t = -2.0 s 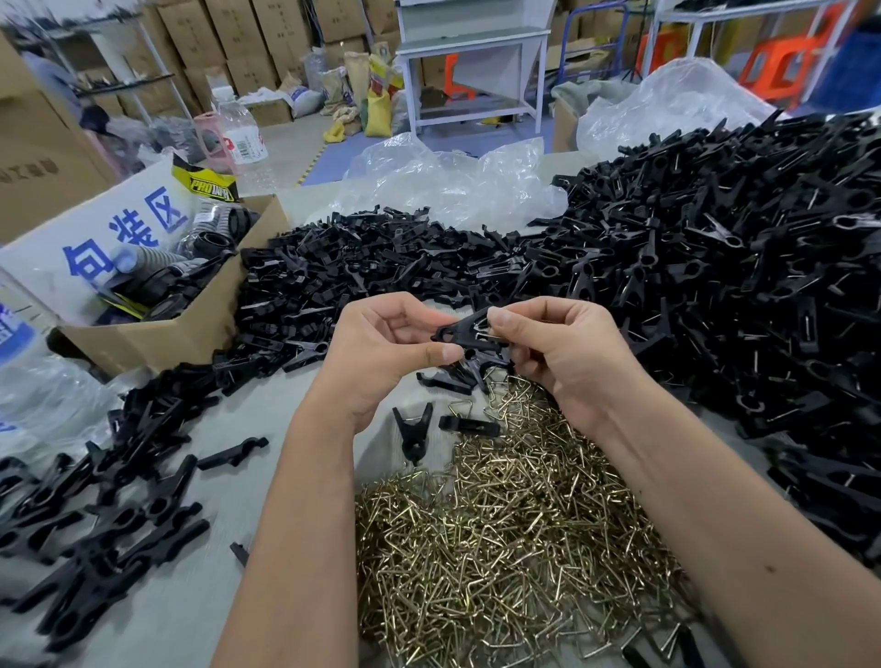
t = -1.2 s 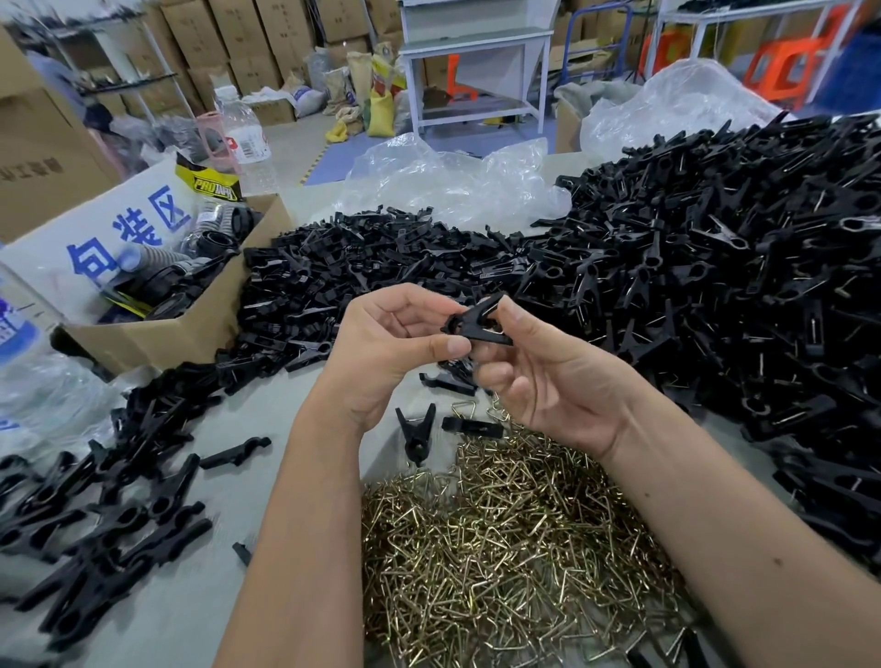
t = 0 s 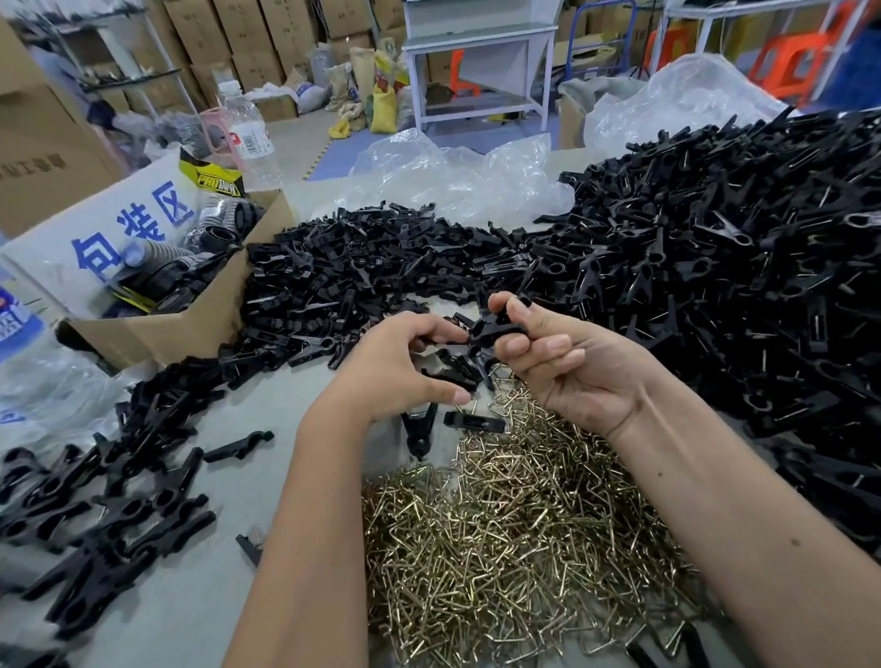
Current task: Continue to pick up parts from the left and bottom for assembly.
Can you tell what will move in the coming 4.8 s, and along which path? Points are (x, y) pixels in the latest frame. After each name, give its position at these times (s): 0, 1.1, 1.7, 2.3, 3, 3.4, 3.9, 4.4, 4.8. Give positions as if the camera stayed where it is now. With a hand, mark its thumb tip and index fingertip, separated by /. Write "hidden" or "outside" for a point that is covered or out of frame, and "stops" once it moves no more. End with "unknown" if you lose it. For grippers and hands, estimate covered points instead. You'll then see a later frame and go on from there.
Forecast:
black plastic spring clip: (496, 326) (528, 281) hidden hidden hidden hidden hidden hidden hidden
black plastic spring clip: hidden hidden (449, 325) (417, 298) (461, 304) (480, 309) (489, 315) stops
black plastic clip half: hidden hidden (471, 318) (501, 306) (488, 322) hidden hidden hidden hidden
left hand: (475, 395)/(474, 328) (469, 373)/(474, 323) (454, 338)/(452, 332) (417, 297)/(436, 272) (463, 317)/(452, 298) (484, 317)/(478, 307) (486, 310)/(477, 307) (477, 329)/(481, 316) (474, 334)/(477, 322)
right hand: (508, 311)/(493, 308) (526, 282)/(501, 261) (483, 328)/(474, 304) (507, 307)/(495, 287) (497, 316)/(489, 318) (497, 313)/(486, 315) (504, 307)/(497, 307) stops

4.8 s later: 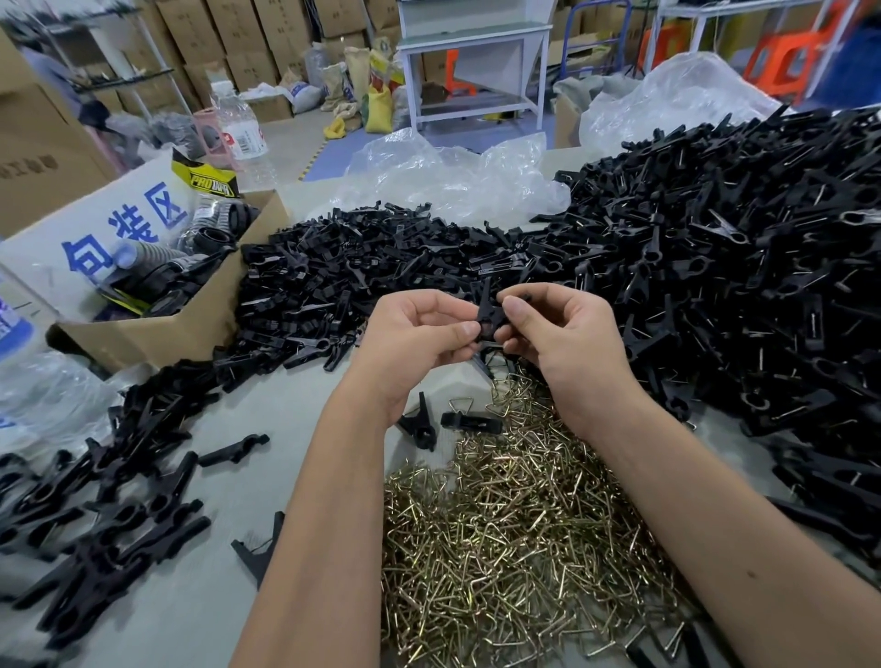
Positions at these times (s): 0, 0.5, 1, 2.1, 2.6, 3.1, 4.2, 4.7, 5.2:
black plastic spring clip: (489, 311) (485, 308) (418, 275) (473, 331) (474, 335) (479, 316) hidden hidden hidden
black plastic spring clip: hidden hidden hidden hidden hidden hidden (392, 343) (385, 343) (406, 315)
black plastic clip half: hidden hidden hidden hidden hidden hidden hidden (423, 324) (483, 333)
brass wire spring: (461, 406) (461, 406) (466, 405) (495, 329) hidden hidden hidden hidden hidden
left hand: (471, 334)/(474, 323) (500, 348)/(473, 317) (408, 292)/(402, 274) (463, 351)/(460, 319) (465, 353)/(466, 320) (468, 340)/(466, 291) (424, 350)/(410, 330) (380, 350)/(387, 338) (404, 306)/(404, 278)
right hand: (508, 306)/(500, 303) (500, 308)/(499, 301) (455, 399)/(458, 405) (499, 334)/(502, 341) (499, 333)/(502, 340) (500, 308)/(455, 299) (542, 250)/(546, 215) (426, 323)/(423, 324) (460, 341)/(463, 333)

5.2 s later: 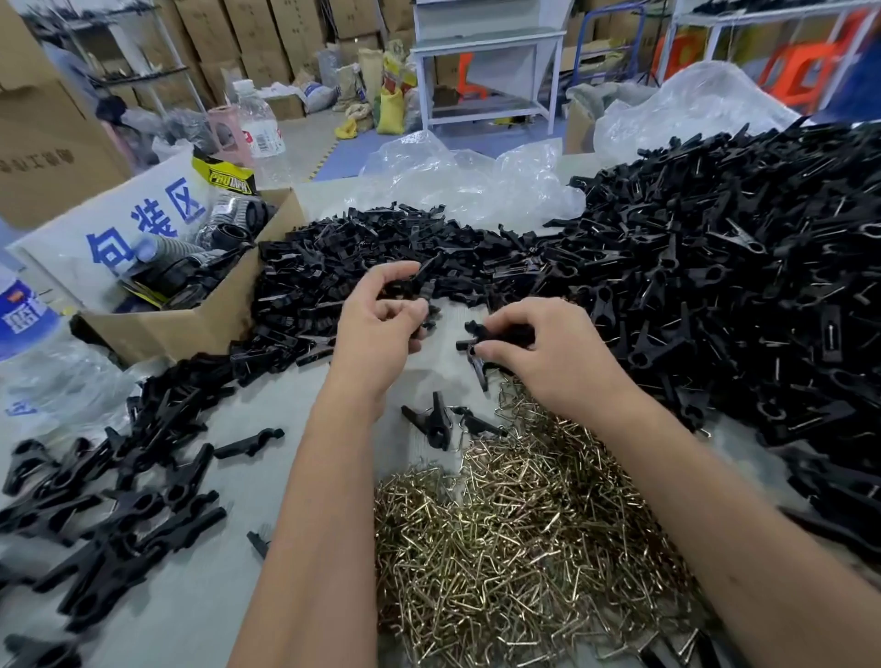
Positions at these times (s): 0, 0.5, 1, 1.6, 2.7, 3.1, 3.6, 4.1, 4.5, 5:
black plastic spring clip: (421, 315) (462, 303) (485, 308) (488, 319) (435, 309) (453, 318) (472, 325) (476, 329) (486, 341) (485, 324)
black plastic clip half: (498, 335) (503, 310) (508, 305) hidden hidden hidden hidden hidden hidden hidden
brass wire spring: hidden hidden hidden hidden (500, 392) (505, 331) (502, 319) (493, 328) hidden hidden
left hand: (419, 306)/(421, 278) (464, 313)/(456, 288) (475, 329)/(471, 293) (482, 334)/(480, 310) (452, 321)/(417, 308) (465, 348)/(433, 317) (478, 354)/(448, 321) (482, 356)/(456, 324) (488, 375)/(464, 336) (491, 356)/(466, 319)
right hand: (475, 342)/(478, 335) (503, 318)/(505, 306) (515, 320)/(502, 280) (507, 323)/(491, 300) (487, 385)/(507, 385) (513, 324)/(502, 327) (515, 312)/(521, 302) (501, 338)/(509, 327) (500, 348)/(522, 293) (508, 303)/(491, 320)

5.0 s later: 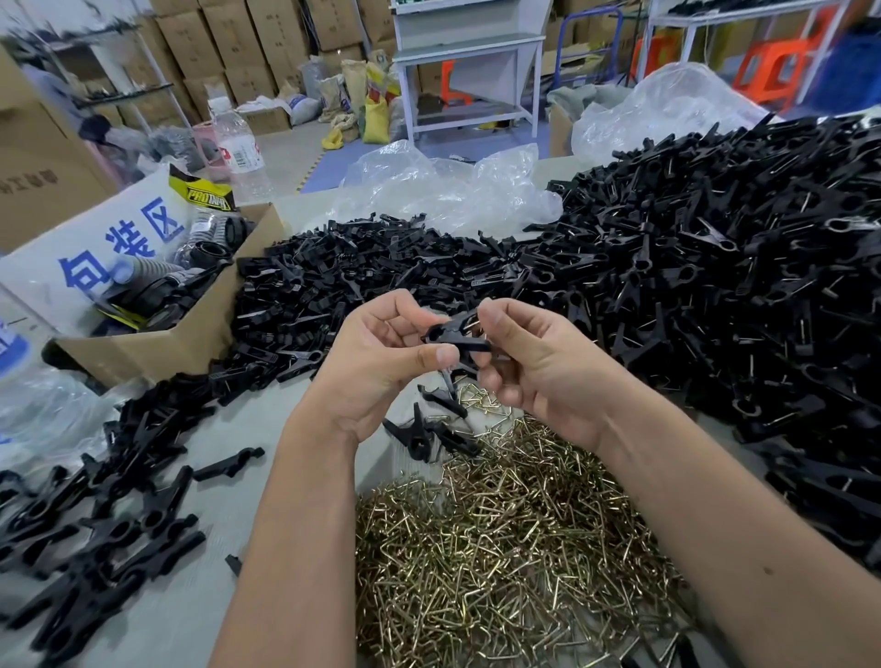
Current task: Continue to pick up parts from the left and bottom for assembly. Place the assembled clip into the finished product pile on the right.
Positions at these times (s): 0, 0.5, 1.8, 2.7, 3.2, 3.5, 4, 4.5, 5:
black plastic spring clip: (457, 335) (463, 323) (490, 331) hidden hidden hidden hidden hidden hidden
black plastic spring clip: hidden hidden hidden hidden (383, 359) (373, 357) (349, 338) (337, 315) (371, 315)
black plastic clip half: hidden hidden hidden hidden hidden hidden hidden (463, 273) (542, 235)
left hand: (465, 367)/(438, 331) (458, 349)/(432, 327) (470, 352)/(418, 328) (383, 349)/(354, 314) (401, 365)/(398, 347) (367, 352)/(383, 338) (351, 336)/(357, 327) (345, 281)/(362, 312) (396, 307)/(389, 297)
right hand: (478, 313)/(465, 330) (485, 311)/(439, 303) (510, 305)/(481, 299) (537, 274)/(534, 244) (421, 294)/(390, 260) (411, 323)/(369, 282) (434, 343)/(421, 304) (470, 270)/(465, 269) (570, 214)/(567, 216)

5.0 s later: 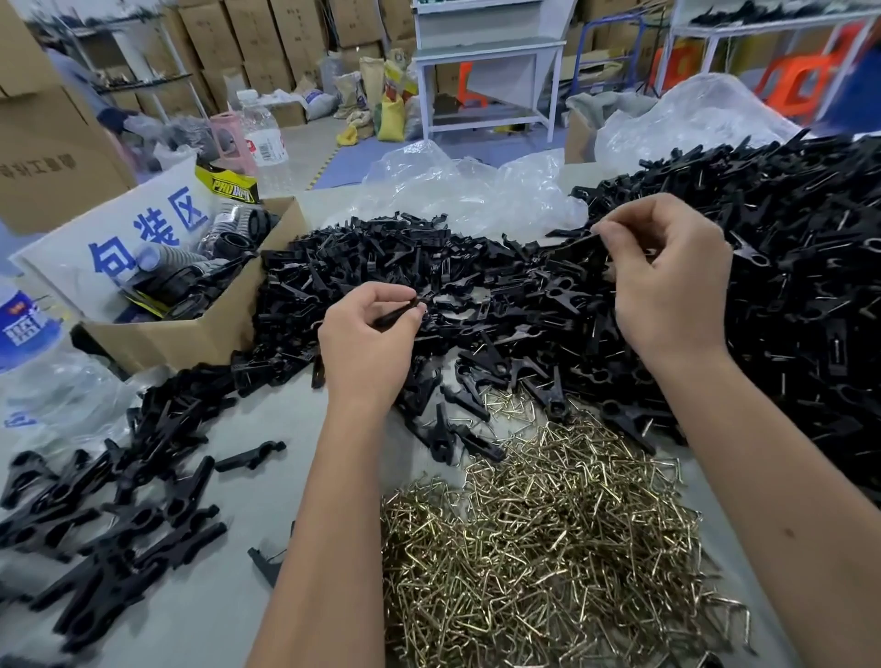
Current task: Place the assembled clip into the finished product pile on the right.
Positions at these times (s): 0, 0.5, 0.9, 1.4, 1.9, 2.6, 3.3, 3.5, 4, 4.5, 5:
black plastic spring clip: (398, 314) (410, 308) (474, 310) (494, 315) (499, 317) (500, 310) (499, 311) (495, 311) (496, 327) (445, 297) (446, 291)
black plastic clip half: (575, 241) (551, 268) (511, 299) hidden hidden hidden hidden hidden hidden hidden hidden
brass wire spring: hidden hidden hidden hidden hidden hidden hidden hidden hidden (503, 402) (496, 370)
left hand: (422, 307)/(417, 297) (422, 313)/(428, 293) (465, 318)/(468, 303) (483, 325)/(481, 312) (492, 327)/(493, 296) (494, 326)/(487, 294) (496, 325)/(482, 294) (498, 325)/(484, 296) (486, 323)/(484, 297) (434, 303)/(415, 298) (439, 305)/(420, 295)
right hand: (606, 221)/(603, 224) (581, 260)/(578, 254) (516, 315)/(511, 289) (518, 313)/(522, 290) (521, 324)/(507, 305) (517, 318)/(520, 308) (528, 322)/(520, 318) (525, 323)/(516, 320) (513, 332)/(514, 316) (479, 409)/(488, 396) (495, 371)/(491, 367)

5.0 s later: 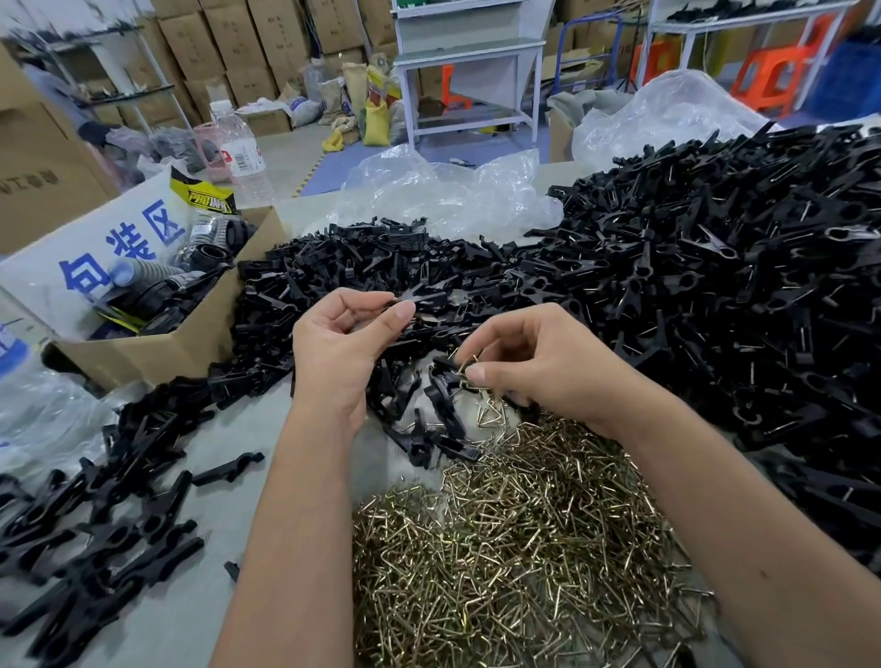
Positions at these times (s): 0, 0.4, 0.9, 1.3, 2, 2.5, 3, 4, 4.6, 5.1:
black plastic spring clip: (417, 296) (417, 296) (418, 296) (417, 296) (453, 320) (458, 324) (469, 322) (470, 316) (469, 316) (472, 324)
brass wire spring: (469, 372) (473, 379) (486, 390) (472, 384) (485, 324) (480, 315) hidden hidden hidden (489, 318)
left hand: (410, 310)/(392, 301) (411, 312)/(391, 303) (414, 314)/(395, 302) (414, 314)/(398, 302) (444, 337)/(434, 303) (447, 337)/(438, 308) (463, 339)/(456, 305) (464, 325)/(462, 311) (478, 340)/(463, 309) (469, 342)/(462, 310)
right hand: (468, 374)/(464, 370) (483, 380)/(479, 366) (498, 388)/(475, 370) (473, 380)/(472, 381) (500, 329)/(484, 328) (489, 320)/(494, 298) (510, 320)/(486, 323) (472, 332)/(476, 321) (481, 311)/(473, 319) (498, 320)/(505, 316)

